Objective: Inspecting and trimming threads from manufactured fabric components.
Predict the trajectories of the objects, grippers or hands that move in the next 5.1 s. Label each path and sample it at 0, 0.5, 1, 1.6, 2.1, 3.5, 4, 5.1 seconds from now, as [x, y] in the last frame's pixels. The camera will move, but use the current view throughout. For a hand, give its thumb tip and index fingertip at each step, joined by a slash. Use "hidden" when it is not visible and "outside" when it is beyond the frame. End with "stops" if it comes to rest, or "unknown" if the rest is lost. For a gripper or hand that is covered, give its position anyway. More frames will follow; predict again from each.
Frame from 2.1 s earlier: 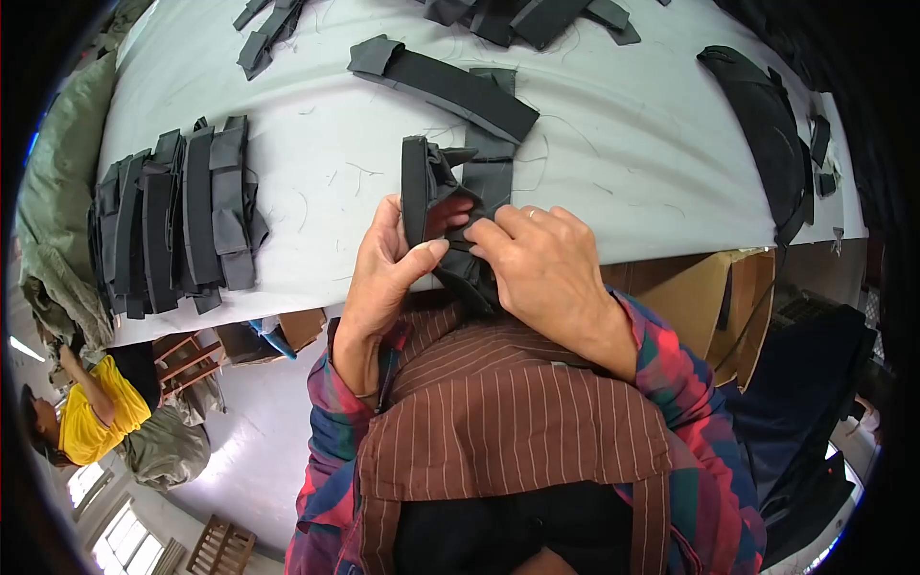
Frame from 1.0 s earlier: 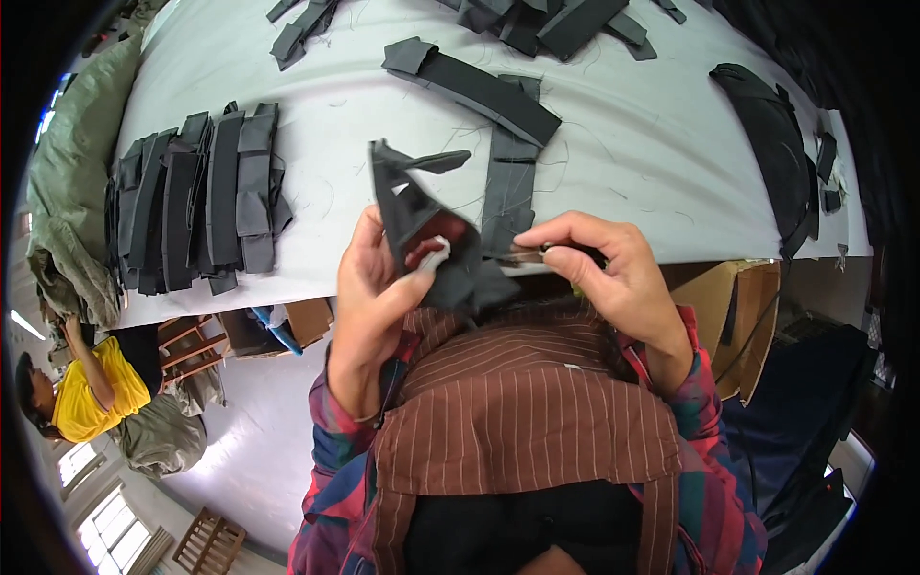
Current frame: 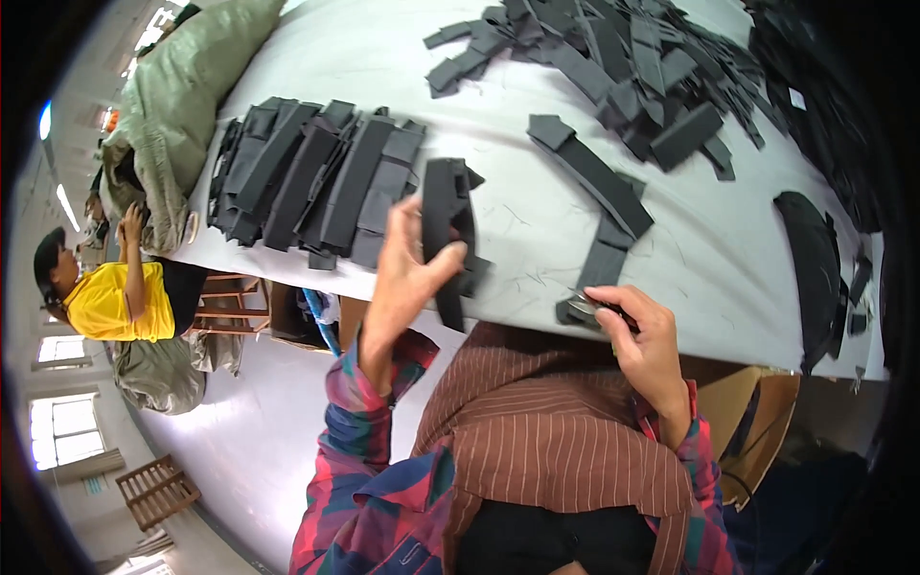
dark gray fabric strap piece: [448, 237] [257, 163] stops
dark gray fabric strap piece: [607, 256] [607, 256] [607, 256] [608, 260] [630, 225] [593, 249] [568, 246] [576, 278]
dark gray fabric strap piece: [592, 172] [592, 172] [592, 172] [592, 172] [583, 167] [574, 173] stops
thread snips with neon green ribbon: [597, 308] [623, 290] [664, 272] [624, 255] [655, 254] [644, 263] [639, 260] [632, 259]
left hand: [460, 250]/[437, 203] [276, 157]/[265, 141] [619, 276]/[608, 223] [557, 317]/[579, 275] [495, 272]/[505, 236] [589, 307]/[577, 256] [578, 284]/[567, 262] [571, 323]/[577, 283]
right hand: [602, 312]/[596, 294] [622, 290]/[616, 271] [664, 276]/[659, 260] [600, 283]/[624, 240] [645, 265]/[656, 218] [617, 268]/[627, 227] [633, 265]/[640, 239] [624, 265]/[629, 246]

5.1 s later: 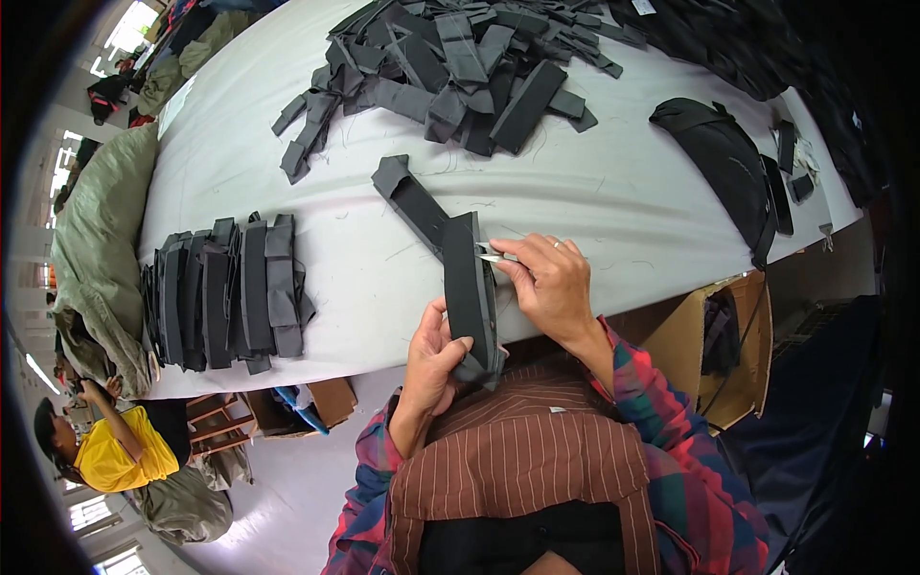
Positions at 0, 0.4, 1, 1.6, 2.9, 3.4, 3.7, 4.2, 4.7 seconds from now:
dark gray fabric strap piece: [469, 295] [477, 293] [476, 288] [483, 291] [477, 293] [478, 296] [467, 296] [460, 292] [450, 298]
thread snips with neon green ribbon: [507, 256] [503, 252] [511, 276] [512, 274] [516, 312] [496, 320] [494, 323] [495, 310] [485, 340]
left hand: [472, 341]/[466, 301] [485, 353]/[476, 303] [483, 347]/[478, 310] [488, 352]/[484, 313] [487, 367]/[471, 299] [486, 363]/[473, 325] [485, 356]/[468, 308] [466, 354]/[452, 301] [458, 349]/[441, 302]
right hand: [502, 266]/[498, 246] [511, 257]/[506, 246] [513, 283]/[511, 270] [519, 280]/[517, 269] [517, 318]/[515, 306] [499, 324]/[499, 313] [493, 333]/[490, 315] [492, 323]/[488, 302] [482, 355]/[474, 330]

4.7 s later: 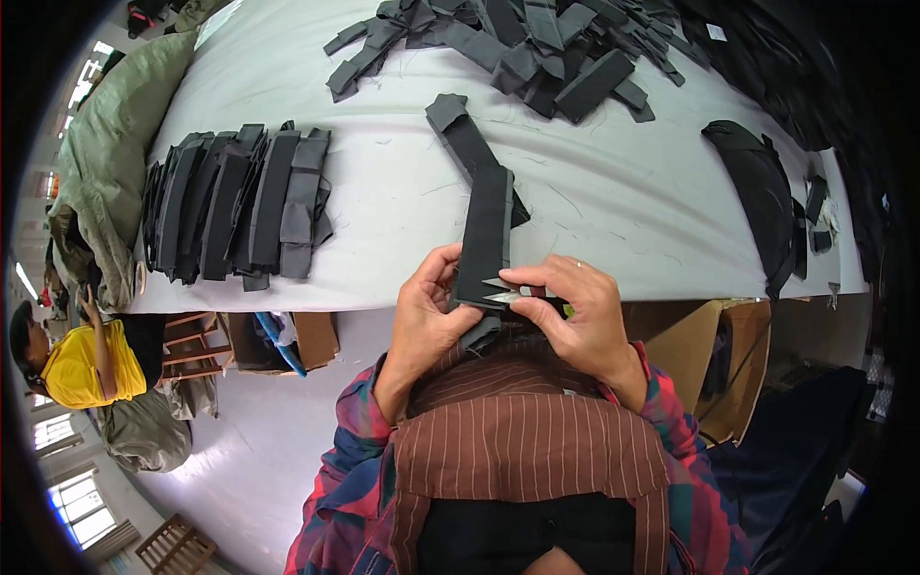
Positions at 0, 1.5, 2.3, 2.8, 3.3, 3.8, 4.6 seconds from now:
dark gray fabric strap piece: [486, 244] [497, 289] [493, 263] [482, 265] [485, 257] [476, 271] [489, 219]
thread snips with neon green ribbon: [520, 292] [583, 240] [565, 218] [522, 272] [514, 254] [543, 253] [521, 298]
left hand: [484, 299]/[475, 247] [473, 325]/[476, 287] [473, 294]/[474, 260] [461, 292]/[465, 256] [463, 295]/[465, 257] [458, 304]/[452, 275] [471, 279]/[480, 255]
right hand: [513, 306]/[512, 278] [538, 250]/[549, 248] [535, 222]/[539, 196] [522, 281]/[517, 259] [511, 264]/[517, 250] [526, 264]/[535, 242] [517, 304]/[510, 288]

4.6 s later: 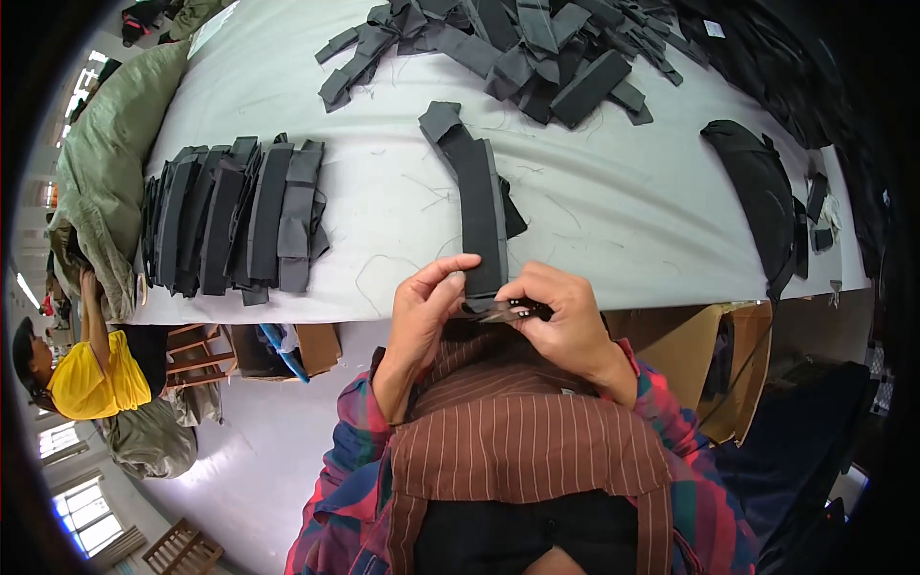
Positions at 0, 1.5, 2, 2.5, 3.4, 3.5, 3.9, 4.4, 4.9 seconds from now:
dark gray fabric strap piece: [483, 230] [456, 235] [457, 237] [455, 236] [476, 248] [493, 282] [485, 316] stops
thread snips with neon green ribbon: [516, 310] [542, 292] [539, 299] [538, 298] [529, 330] [552, 319] [538, 257] [518, 255] [512, 261]
left hand: [467, 291]/[475, 267] [466, 270]/[466, 244] [465, 272]/[465, 246] [463, 269]/[461, 245] [473, 285]/[473, 259] [478, 308]/[479, 274] [486, 275]/[507, 256] [475, 263]/[495, 259] [477, 266]/[498, 262]
right hand: [512, 316]/[505, 301] [534, 299]/[546, 290] [531, 304]/[544, 298] [529, 304]/[540, 293] [512, 320]/[512, 309] [526, 316]/[525, 310] [513, 262]/[515, 258] [524, 261]/[516, 240] [521, 263]/[513, 247]

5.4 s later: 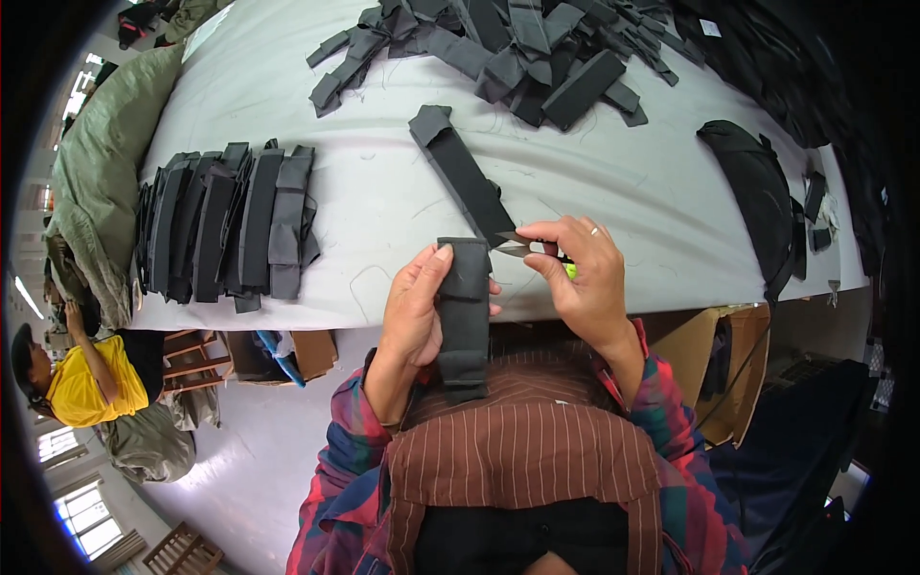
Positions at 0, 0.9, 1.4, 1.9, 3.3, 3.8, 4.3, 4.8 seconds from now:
dark gray fabric strap piece: [463, 316] [475, 325] [475, 333] [460, 319] [460, 322] [463, 324] [464, 328] [472, 334]
thread snips with neon green ribbon: [532, 244] [515, 257] [493, 313] [507, 258] [463, 315] [482, 306] [465, 319] [515, 254]
left hand: [449, 247]/[473, 253] [451, 263]/[472, 261] [452, 264]/[470, 245] [437, 251]/[435, 277] [437, 259]/[440, 286] [439, 261]/[443, 288] [442, 263]/[442, 291] [484, 316]/[464, 247]
right hand: [532, 257]/[528, 237] [523, 263]/[520, 248] [491, 319]/[480, 287] [495, 272]/[498, 248] [463, 327]/[461, 308] [480, 315]/[481, 299] [464, 331]/[466, 314] [483, 273]/[492, 238]

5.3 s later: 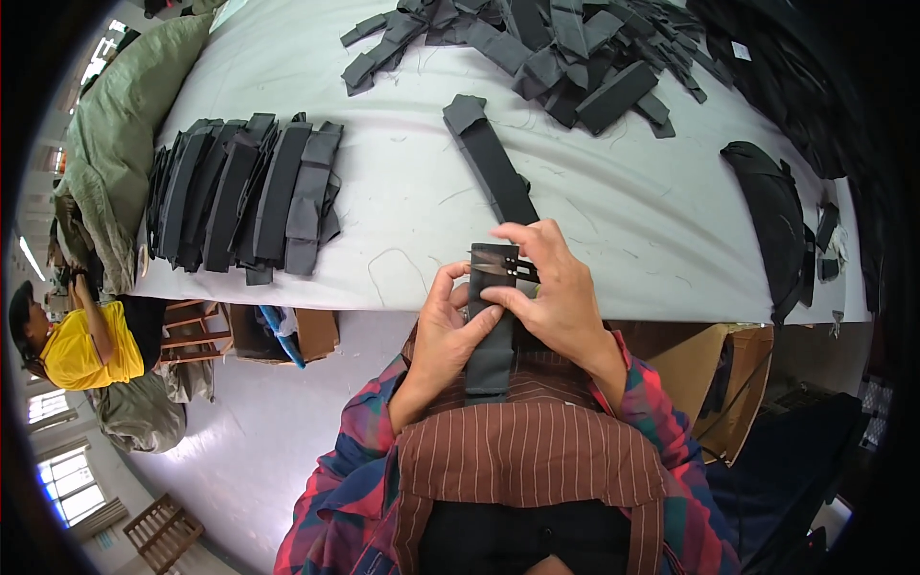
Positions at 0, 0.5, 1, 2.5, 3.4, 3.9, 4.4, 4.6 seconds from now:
dark gray fabric strap piece: [490, 323] [488, 316] [476, 289] [472, 250] [463, 246] [462, 246] [453, 259] [437, 261]
thread snips with neon green ribbon: [513, 267] [523, 283] [533, 297] [478, 361] [485, 376] [487, 370] [510, 341] [515, 327]
left hand: [501, 309]/[477, 264] [496, 309]/[475, 277] [454, 291]/[464, 275] [468, 249]/[446, 225] [485, 268]/[448, 248] [485, 271]/[453, 250] [462, 247]/[464, 245] [419, 244]/[433, 251]
right hand: [503, 269]/[507, 256] [514, 281]/[516, 271] [489, 305]/[496, 300] [495, 345]/[498, 346] [499, 358]/[495, 359] [504, 357]/[488, 357] [516, 341]/[499, 334] [521, 326]/[505, 317]

